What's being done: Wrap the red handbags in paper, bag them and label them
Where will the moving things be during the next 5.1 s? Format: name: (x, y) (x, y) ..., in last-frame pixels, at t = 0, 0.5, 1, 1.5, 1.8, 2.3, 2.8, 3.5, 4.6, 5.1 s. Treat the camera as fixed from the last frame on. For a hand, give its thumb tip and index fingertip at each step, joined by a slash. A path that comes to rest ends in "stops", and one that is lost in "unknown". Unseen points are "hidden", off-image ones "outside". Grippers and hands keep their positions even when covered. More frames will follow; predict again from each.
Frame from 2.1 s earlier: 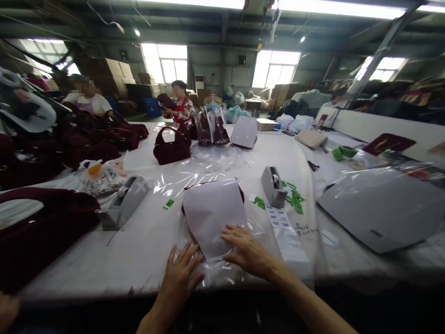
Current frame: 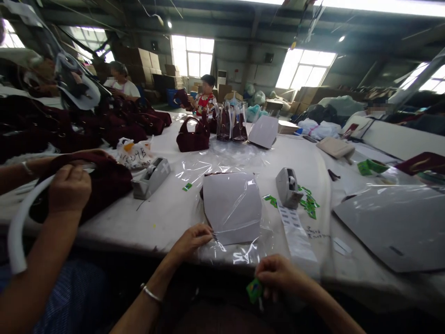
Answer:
small green packet: (254, 290) (207, 252) (220, 213) (230, 185) (229, 187) (224, 182) (226, 176) hidden (229, 170) (236, 171)
left hand: (212, 236)/(210, 241) (208, 236)/(205, 239) (205, 236)/(204, 241) (205, 241)/(206, 244) (207, 243)/(208, 245) (210, 250)/(213, 247) (209, 251)/(216, 236) (215, 268)/(220, 256) (213, 265)/(217, 258) (225, 177)/(233, 170)
right hand: (256, 278)/(257, 279) (215, 248)/(218, 248) unknown

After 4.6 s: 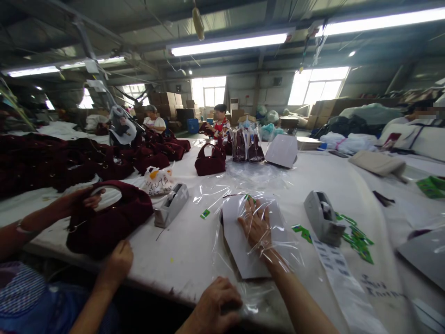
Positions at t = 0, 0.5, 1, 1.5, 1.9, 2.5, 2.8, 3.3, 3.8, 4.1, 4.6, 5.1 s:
red handbag wrapped in white paper in a clear plastic bag: (252, 234) (255, 233) (252, 234) (255, 234) (255, 234) (257, 234) (262, 240) (259, 238) (263, 241) stops
small green packet: (248, 198) (257, 198) (256, 200) (254, 203) (253, 205) (256, 213) stops
left hand: (238, 322)/(242, 311) (245, 205)/(253, 197) (250, 210)/(254, 202) (251, 222)/(254, 208) (250, 223)/(253, 207) (229, 222)/(223, 226) (230, 235)/(227, 242) (229, 277)/(221, 262) (212, 309)/(227, 293) (225, 313)/(235, 310) (231, 280)/(242, 281) (224, 302)/(234, 306)
right hand: (241, 220)/(244, 205) (243, 215)/(244, 202) (249, 228)/(252, 215) (283, 284)/(272, 276) (245, 256)/(244, 238) (249, 259)/(249, 239) (263, 269)/(257, 250) (258, 271)/(256, 261) outside/(244, 282) outside/(245, 282) (254, 325)/(253, 303) (250, 314)/(248, 302)

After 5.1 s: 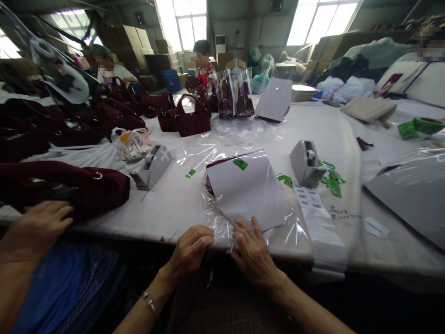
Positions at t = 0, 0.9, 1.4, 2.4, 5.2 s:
left hand: (207, 243)/(216, 245) (222, 210)/(223, 212) (224, 204)/(222, 212) (230, 198)/(221, 204) (239, 211)/(242, 201)
right hand: (233, 246)/(230, 239) (249, 239)/(242, 241) (242, 239)/(243, 232) (257, 225)/(255, 216) (324, 172)/(324, 174)

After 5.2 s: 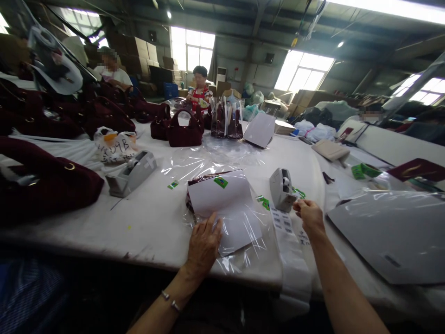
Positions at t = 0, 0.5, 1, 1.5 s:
piece of clear tape: (294, 206) (292, 220) (221, 213) hidden
right hand: (296, 199)/(296, 202) (290, 213)/(290, 217) (225, 212)/(228, 213) (250, 199)/(254, 194)

